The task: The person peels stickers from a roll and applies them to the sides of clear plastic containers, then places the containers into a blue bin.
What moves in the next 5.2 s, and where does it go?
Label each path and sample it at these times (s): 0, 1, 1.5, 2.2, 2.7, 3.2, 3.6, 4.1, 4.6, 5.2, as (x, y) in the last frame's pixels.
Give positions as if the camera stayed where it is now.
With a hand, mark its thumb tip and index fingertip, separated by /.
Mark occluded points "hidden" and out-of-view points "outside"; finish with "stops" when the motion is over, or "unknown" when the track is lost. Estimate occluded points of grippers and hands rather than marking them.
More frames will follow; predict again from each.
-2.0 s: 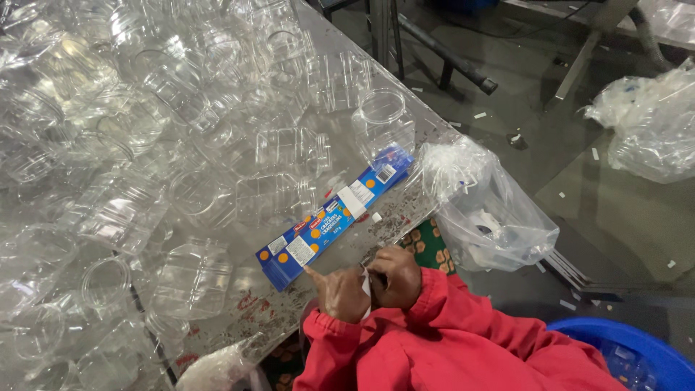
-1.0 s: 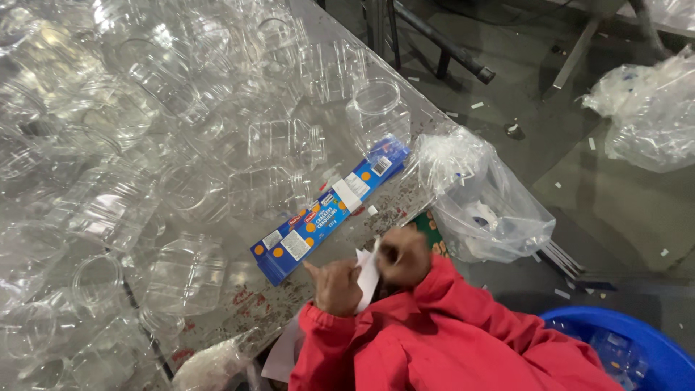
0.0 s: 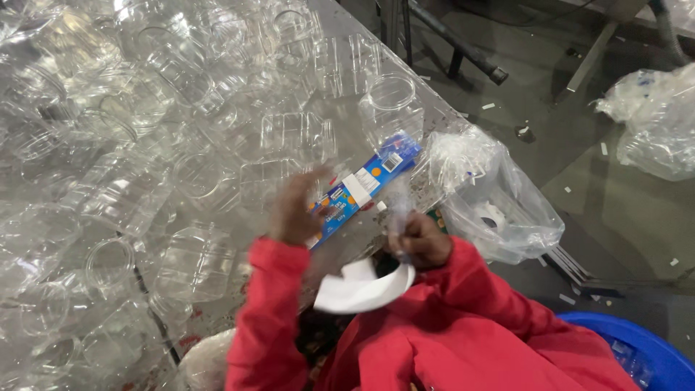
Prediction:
clear plastic jar: (278, 187) (313, 226) (312, 219) (312, 217) (313, 218) (288, 220) (272, 197) (287, 204) (301, 215) (336, 200)
blue cracker label: (380, 288) (335, 219) (330, 210) (329, 209) (317, 211) (262, 191) (268, 187) (293, 198) (305, 205) (344, 198)
left hand: (329, 212)/(316, 176) (277, 220)/(279, 225) (271, 213)/(275, 221) (272, 213)/(277, 218) (277, 216)/(271, 212) (253, 235)/(250, 209) (280, 229)/(259, 231) (290, 228)/(276, 233) (308, 229)/(291, 240) (344, 241)/(317, 222)
right hand: (402, 246)/(394, 240) (336, 216)/(323, 193) (333, 200)/(315, 181) (336, 197)/(318, 179) (330, 197)/(318, 180) (297, 230)/(283, 181) (297, 232)/(312, 167) (307, 207)/(309, 193) (312, 197)/(316, 183) (357, 215)/(370, 159)

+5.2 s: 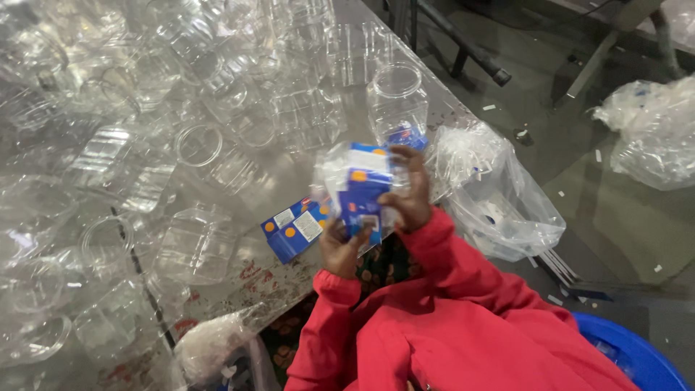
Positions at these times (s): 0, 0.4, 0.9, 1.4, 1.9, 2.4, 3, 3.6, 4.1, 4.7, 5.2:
clear plastic jar: (356, 185) (544, 282) hidden hidden hidden hidden hidden hidden hidden hidden hidden
blue cracker label: (366, 182) (547, 277) hidden hidden hidden hidden hidden hidden hidden hidden hidden
blue cracker label: hidden (315, 247) (373, 246) (316, 263) (371, 269) (372, 277) (370, 284) (312, 256) (360, 278) (404, 272) (396, 261)
left hand: (360, 226)/(333, 206) (308, 229)/(308, 221) (356, 249)/(361, 242) (339, 269)/(321, 234) (373, 261)/(376, 251) (368, 262)/(362, 266) (365, 265)/(364, 265) (290, 255)/(279, 241) (376, 273)/(376, 260) (410, 271)/(403, 253) (398, 264)/(396, 252)
right hand: (380, 199)/(394, 146) (558, 278)/(549, 249) (416, 245)/(414, 222) (376, 264)/(365, 253) (377, 254)/(371, 238) (385, 249)/(369, 232) (377, 261)/(362, 248) (359, 273)/(354, 262) (400, 269)/(396, 263) (406, 256)/(412, 249) (404, 251)/(408, 244)

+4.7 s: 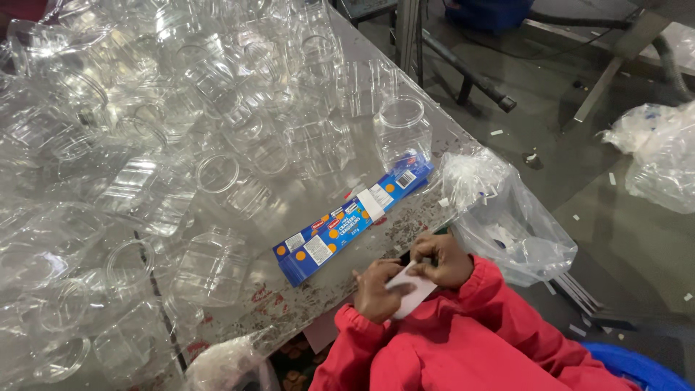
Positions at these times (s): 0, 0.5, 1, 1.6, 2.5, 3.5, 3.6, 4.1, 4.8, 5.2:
clear plastic jar: (317, 148) (317, 148) (317, 148) (317, 148) (323, 144) (317, 238) (317, 236) (320, 228) (327, 252) (310, 260)
blue cracker label: (408, 290) (401, 279) (406, 296) (412, 289) (436, 284) (344, 237) (343, 235) (335, 232) (334, 247) (289, 231)
left hand: (414, 289)/(407, 271) (403, 282)/(400, 270) (398, 278)/(398, 281) (401, 279)/(403, 263) (320, 170)/(310, 123) (292, 237)/(294, 245) (290, 237)/(293, 245) (291, 235)/(294, 244) (303, 253)/(294, 229) (287, 269)/(291, 236)
right hand: (411, 274)/(416, 267) (408, 269)/(412, 262) (412, 274)/(409, 271) (459, 239)/(463, 242) (451, 260)/(435, 250) (349, 235)/(339, 211) (351, 229)/(336, 204) (350, 221)/(335, 203) (340, 223)/(328, 217) (328, 274)/(315, 220)

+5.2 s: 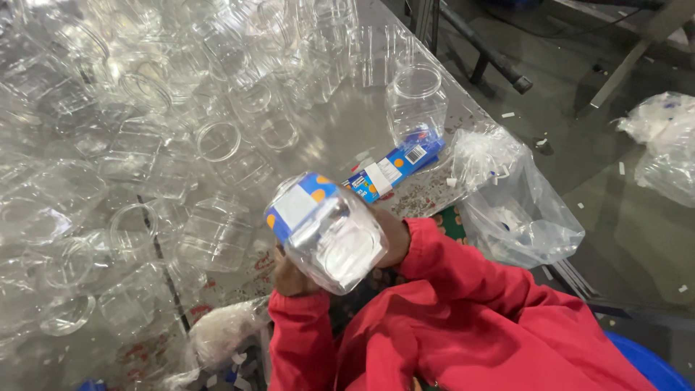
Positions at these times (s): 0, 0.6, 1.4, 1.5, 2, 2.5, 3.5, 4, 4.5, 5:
clear plastic jar: (326, 234) (322, 202) (342, 205) (345, 207) (507, 229) hidden hidden hidden hidden hidden
blue cracker label: (300, 205) (312, 189) (347, 197) (350, 198) (504, 227) hidden hidden hidden hidden hidden
blue cracker label: hidden hidden hidden hidden hidden hidden hidden hidden (306, 205) (351, 220)
banded stack of blue labels: (377, 179) (377, 179) (377, 179) (377, 179) (377, 179) (368, 182) (359, 190) (369, 186) (358, 194) (358, 194)
left hand: (297, 243)/(302, 211) (332, 240)/(306, 249) (352, 243)/(341, 246) (353, 244)/(343, 246) (354, 224)/(338, 203) (339, 228)/(323, 205) (328, 228)/(312, 208) (314, 219)/(315, 213) (279, 247)/(262, 230) (376, 264)/(370, 247)
right hand: (338, 250)/(327, 195) (353, 238)/(383, 175) (357, 214)/(368, 204) (356, 210)/(369, 199) (522, 241)/(518, 190) (529, 272)/(527, 268) (362, 206)/(350, 176) (352, 213)/(341, 189) (333, 247)/(331, 244) (378, 245)/(374, 233)

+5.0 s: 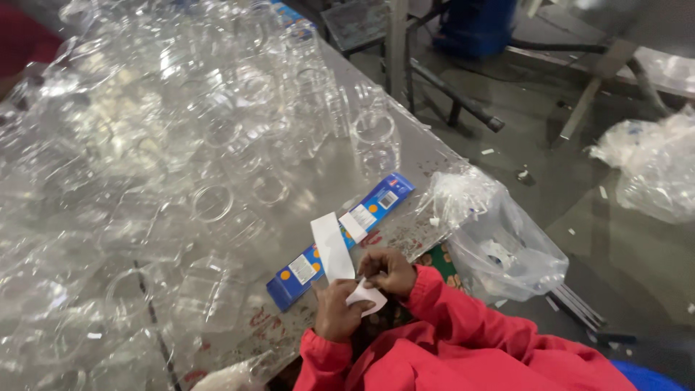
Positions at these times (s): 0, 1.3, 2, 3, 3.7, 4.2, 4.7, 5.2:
clear plastic jar: (376, 144) (376, 144) (376, 144) (376, 144) (376, 144) (376, 133) (310, 225) (322, 254)
blue cracker label: (339, 264) (336, 306) (379, 290) (366, 306) (420, 285) (467, 277) (441, 265) (346, 252)
left hand: (368, 304)/(361, 288) (353, 290)/(342, 279) (396, 294)/(390, 285) (420, 281)/(423, 280) (422, 267)/(428, 265) (346, 150)/(355, 139) (321, 213)/(313, 206) (301, 250)/(303, 251)
right hand: (369, 285)/(363, 273) (394, 307)/(393, 298) (416, 284)/(413, 276) (440, 267)/(446, 265) (462, 247)/(452, 227) (488, 246)/(481, 239) (425, 230)/(416, 223) (349, 250)/(335, 226)

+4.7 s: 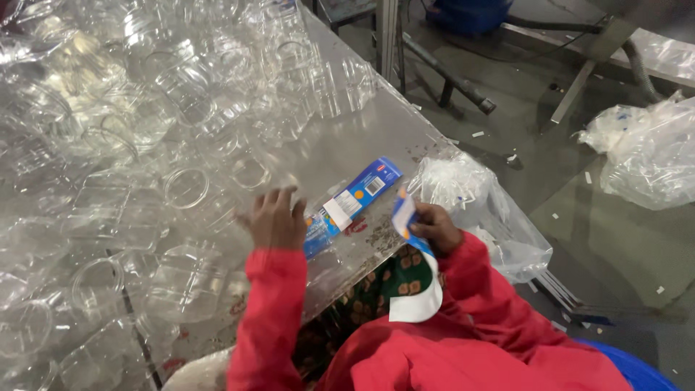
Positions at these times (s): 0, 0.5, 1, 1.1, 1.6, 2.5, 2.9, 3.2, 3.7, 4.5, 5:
clear plastic jar: (291, 226) (311, 253) (314, 247) (314, 246) (321, 247) (295, 226) (305, 230) (310, 237) (314, 239) (242, 219) (242, 219)
blue cracker label: (427, 266) (329, 248) (327, 238) (327, 237) (320, 239) (308, 221) (311, 223) (317, 232) (323, 232) (260, 228) (260, 228)
banded stack of blue labels: (337, 215) (337, 215) (337, 215) (337, 215) (337, 215) (337, 215) (337, 215) (337, 215) (337, 215) (323, 235) (320, 235)
left hand: (304, 209)/(296, 200) (282, 247)/(284, 247) (277, 242)/(281, 239) (278, 241)/(280, 238) (282, 241)/(275, 232) (304, 261)/(287, 265) (310, 258)/(290, 260) (300, 257)/(297, 262) (309, 257)/(304, 263) (302, 267)/(294, 247) (296, 277)/(297, 270)
right hand: (413, 231)/(403, 222) (333, 248)/(319, 223) (337, 227)/(318, 208) (338, 226)/(318, 207) (332, 238)/(321, 225) (315, 249)/(320, 213) (324, 231)/(329, 229) (326, 230)/(331, 236) (318, 221)/(324, 212) (321, 258)/(305, 232) (321, 262)/(304, 238)

